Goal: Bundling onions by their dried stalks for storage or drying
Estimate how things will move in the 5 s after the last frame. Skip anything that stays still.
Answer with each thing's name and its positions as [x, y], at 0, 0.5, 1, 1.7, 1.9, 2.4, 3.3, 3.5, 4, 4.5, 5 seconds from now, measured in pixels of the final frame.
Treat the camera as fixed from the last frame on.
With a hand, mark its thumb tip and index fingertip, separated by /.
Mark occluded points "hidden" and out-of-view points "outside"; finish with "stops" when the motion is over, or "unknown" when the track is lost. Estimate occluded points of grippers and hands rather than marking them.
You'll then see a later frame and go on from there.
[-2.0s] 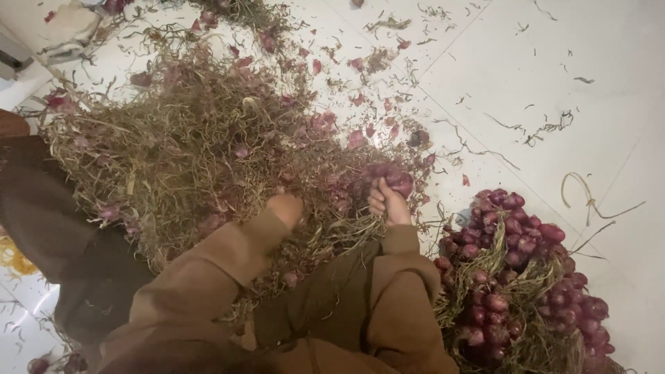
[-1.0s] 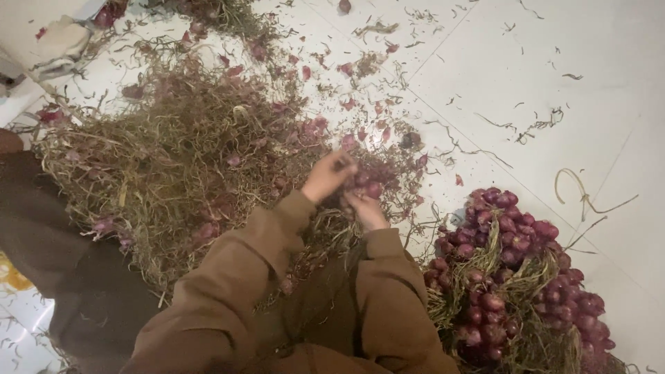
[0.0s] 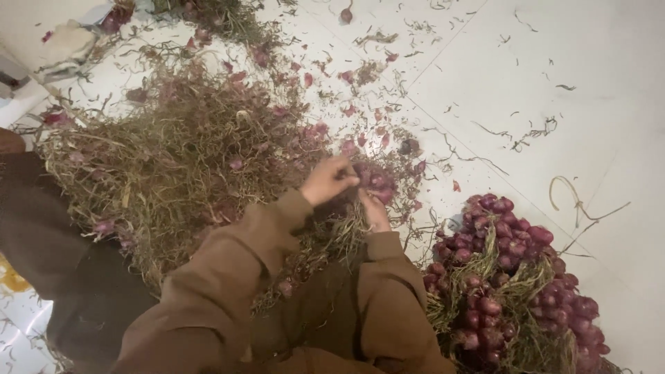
small bunch of red onions with dried stalks: [373, 185] [370, 188] [384, 185] [430, 200] [423, 195] [405, 187] [396, 188] [410, 191] [437, 204] [380, 190] [396, 190]
left hand: [357, 182]/[351, 176] [359, 170]/[362, 162] [365, 190]/[357, 166] [278, 183]/[278, 178] [292, 204]/[294, 195] [343, 149]/[350, 145] [355, 140]/[360, 130] [335, 164]/[342, 154] [347, 190]/[350, 172] [373, 177]/[382, 174] [325, 181]/[332, 177]
right hand: [356, 186]/[357, 192] [342, 188]/[346, 200] [368, 180]/[366, 186] [429, 190]/[418, 192] [422, 185]/[408, 194] [400, 178]/[390, 192] [395, 178]/[384, 184] [415, 182]/[402, 186] [432, 188]/[419, 190] [350, 190]/[350, 191] [389, 178]/[380, 187]

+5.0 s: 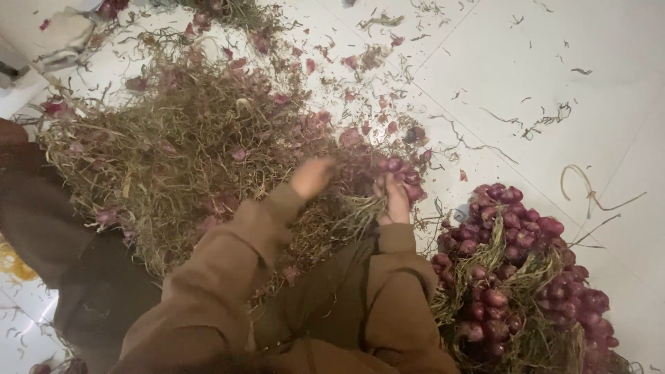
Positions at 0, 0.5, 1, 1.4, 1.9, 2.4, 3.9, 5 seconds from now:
small bunch of red onions with dried stalks: [400, 180] [440, 187] [386, 174] [382, 175] [388, 176] [414, 180] [392, 178] [375, 179]
single red onion with dried stalk: hidden hidden hidden hidden hidden [317, 53] [346, 98] [346, 98]
left hand: [328, 171]/[335, 166] [309, 181]/[310, 170] [331, 158]/[343, 153] [357, 165]/[353, 163] [364, 165]/[367, 159] [323, 65]/[325, 39] [390, 180]/[389, 167] [291, 198]/[294, 191]
right hand: [394, 168]/[384, 177] [443, 177]/[432, 179] [370, 166]/[378, 169] [363, 175]/[363, 179] [366, 175]/[370, 176] [418, 174]/[405, 174] [364, 183]/[366, 186] [372, 181]/[371, 182]

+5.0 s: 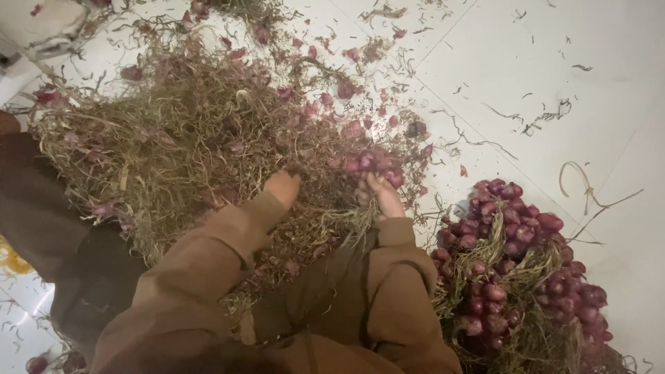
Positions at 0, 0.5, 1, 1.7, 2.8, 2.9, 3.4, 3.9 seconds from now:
small bunch of red onions with dried stalks: [374, 171] [373, 166] [389, 171] [380, 171] [375, 174] [375, 172] [429, 183] [493, 200]
left hand: [290, 192]/[293, 184] [331, 146]/[331, 142] [378, 160]/[380, 155] [363, 186]/[363, 184] [374, 153]/[373, 149] [377, 141]/[373, 139] [325, 229]/[332, 222] [287, 273]/[297, 257]
right hand: [371, 174]/[370, 175] [368, 170]/[369, 179] [374, 172]/[373, 164] [374, 166]/[372, 166] [348, 187]/[347, 181] [350, 180]/[354, 176] [439, 173]/[424, 178] [513, 200]/[503, 209]

